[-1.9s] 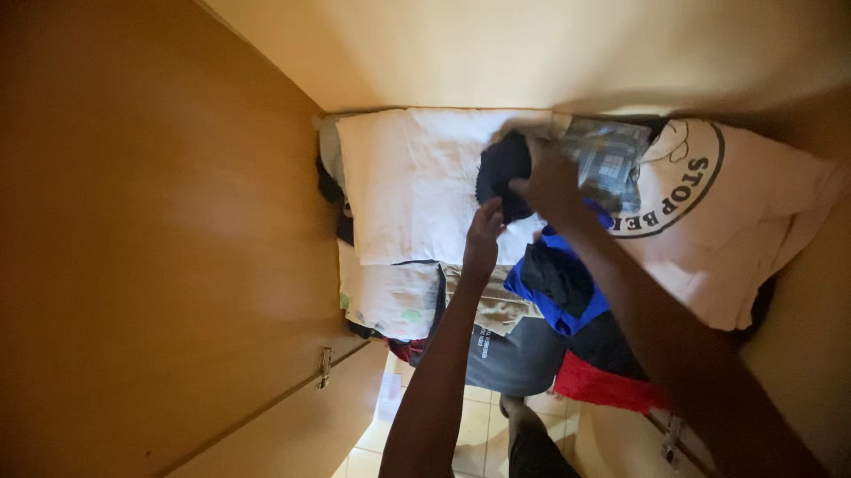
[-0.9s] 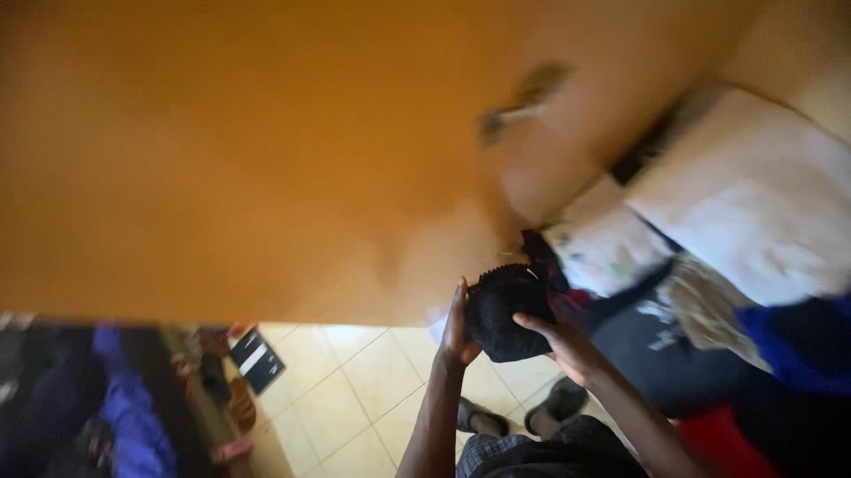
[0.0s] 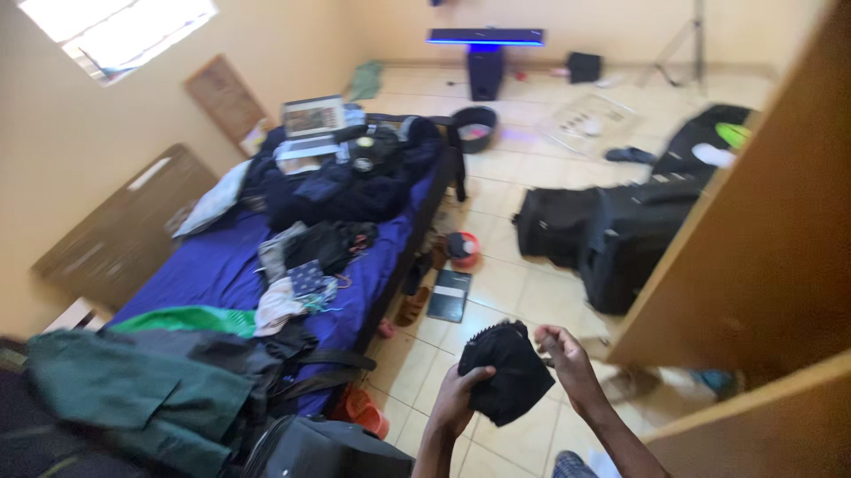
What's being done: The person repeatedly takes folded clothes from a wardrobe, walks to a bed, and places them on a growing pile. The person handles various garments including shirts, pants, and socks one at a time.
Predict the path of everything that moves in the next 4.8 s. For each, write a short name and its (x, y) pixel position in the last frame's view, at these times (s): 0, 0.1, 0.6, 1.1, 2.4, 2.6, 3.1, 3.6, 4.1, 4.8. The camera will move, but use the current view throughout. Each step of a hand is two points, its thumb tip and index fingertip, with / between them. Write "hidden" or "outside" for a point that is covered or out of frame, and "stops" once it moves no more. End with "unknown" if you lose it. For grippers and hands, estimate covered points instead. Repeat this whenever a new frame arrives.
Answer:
small folded black garment: (505, 372) (487, 368) (410, 282) (378, 249) (344, 267) stops
left hand: (490, 369)/(497, 358) (464, 363)/(473, 349) (374, 263)/(376, 260) (339, 226)/(343, 226) (360, 220)/(361, 221) (365, 191)/(366, 191) (377, 157)/(388, 163) (475, 306)/(479, 323) (552, 465)/outside outside
right hand: (540, 334)/(533, 328) (522, 314)/(507, 311) (426, 240)/(400, 257) (355, 219)/(358, 219) (358, 202)/(364, 209) (375, 188)/(379, 192) (399, 191)/(403, 189) (478, 380)/(490, 374) outside outside

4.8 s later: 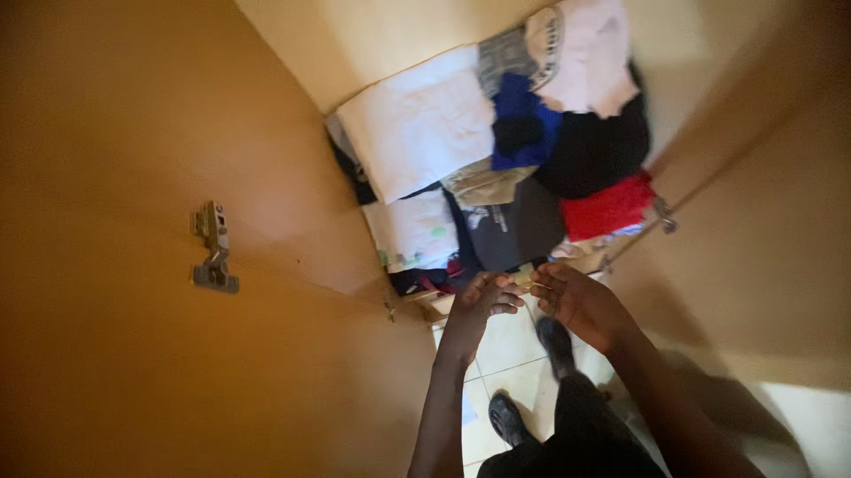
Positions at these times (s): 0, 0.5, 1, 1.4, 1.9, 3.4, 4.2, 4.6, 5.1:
folded white cloth: (416, 123) (416, 123) (404, 151) (417, 139) (475, 172) outside outside outside hidden
left hand: (499, 282)/(508, 283) (465, 148)/(466, 155) (354, 132)/(333, 126) (396, 130)/(381, 118) (479, 122)/(468, 123) outside outside unknown
right hand: (561, 270)/(547, 270) (490, 134)/(482, 144) (436, 126)/(424, 107) (446, 132)/(433, 109) (479, 112)/(465, 99) outside outside outside outside

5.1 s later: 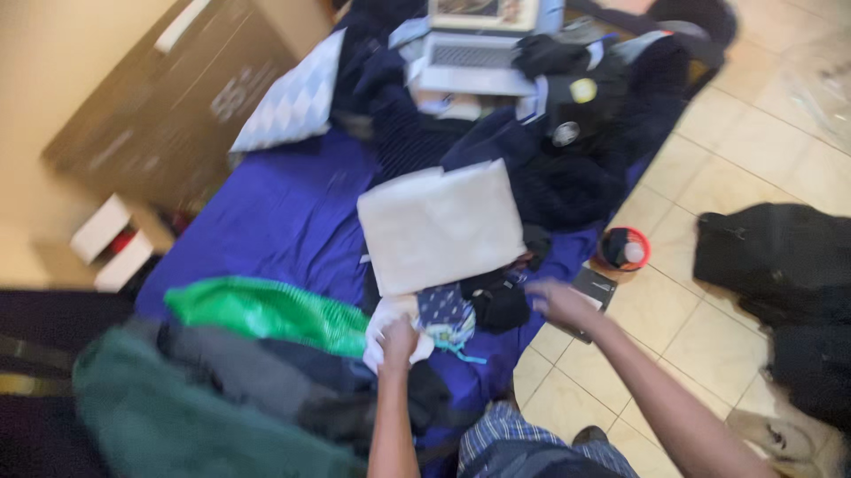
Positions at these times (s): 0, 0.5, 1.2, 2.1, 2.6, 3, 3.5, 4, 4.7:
left hand: (419, 326)/(408, 321) (575, 242)/(576, 224) outside unknown
right hand: (533, 307)/(523, 291) (650, 334)/(652, 322) unknown

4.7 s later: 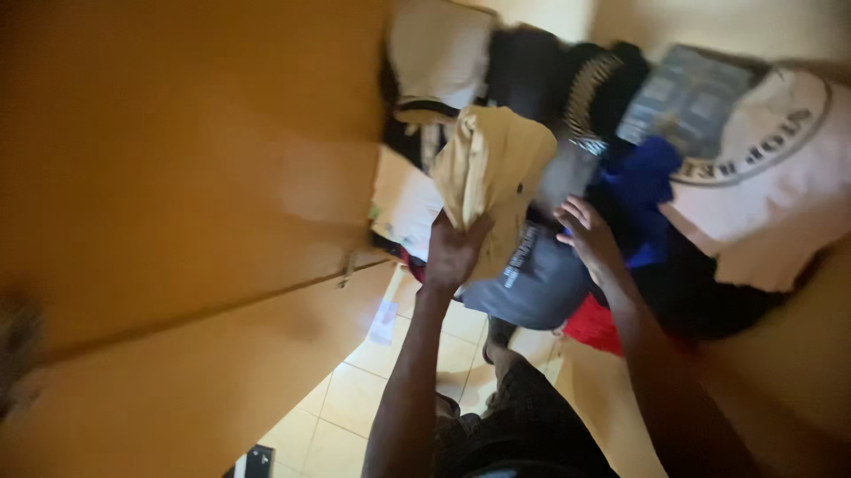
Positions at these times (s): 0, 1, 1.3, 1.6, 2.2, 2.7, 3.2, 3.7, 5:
folded khaki pants: (489, 179) (380, 443) outside outside outside outside outside outside outside
left hand: (489, 217)/(477, 197) outside outside outside outside outside outside outside outside
right hand: (563, 212)/(569, 198) outside outside outside outside outside outside outside outside

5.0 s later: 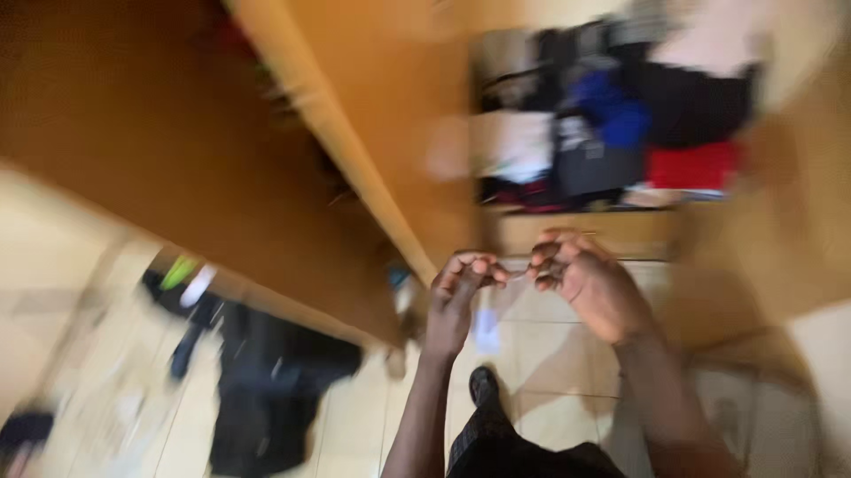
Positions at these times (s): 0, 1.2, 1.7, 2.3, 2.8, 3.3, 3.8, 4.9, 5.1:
folded blue plaid boxers: (641, 23) (641, 23) (641, 23) outside (627, 41) (626, 245) outside outside outside
left hand: (478, 265)/(493, 262) (683, 63)/(684, 77) (726, 17)/(719, 23) (723, 33)/(720, 11) (589, 88)/(579, 93) (579, 294)/(554, 297) outside outside outside
right hand: (576, 246)/(546, 238) (734, 51)/(717, 55) outside (747, 8)/(727, 7) (608, 88)/(587, 100) (567, 239)/(529, 271) outside outside outside

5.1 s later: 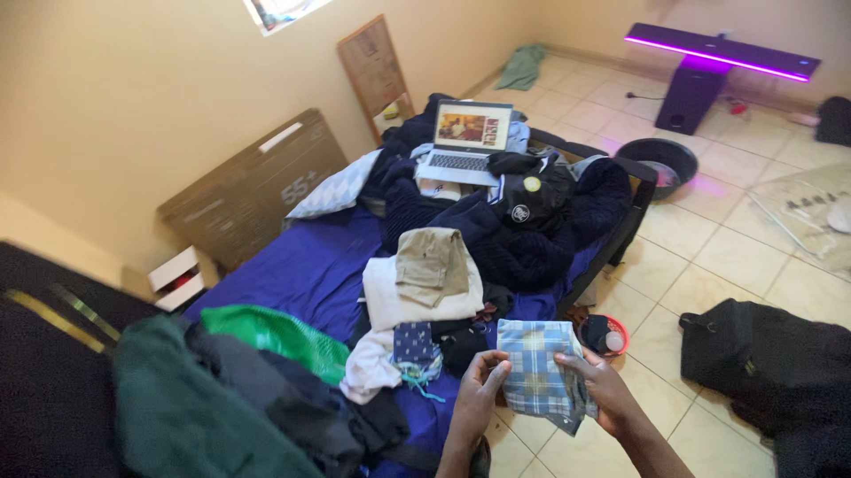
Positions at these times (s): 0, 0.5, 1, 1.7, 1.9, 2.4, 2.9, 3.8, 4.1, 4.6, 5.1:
folded blue plaid boxers: (541, 369) (452, 290) (406, 214) (396, 217) hidden hidden hidden hidden hidden hidden hidden
left hand: (505, 365)/(506, 358) (441, 298)/(446, 298) (401, 232)/(394, 228) (547, 290)/(558, 281) (663, 316)/(683, 323) outside unknown
right hand: (559, 354)/(548, 346) (471, 290)/(473, 292) (435, 234)/(458, 229) (561, 308)/(563, 311) (706, 427)/(719, 392) unknown

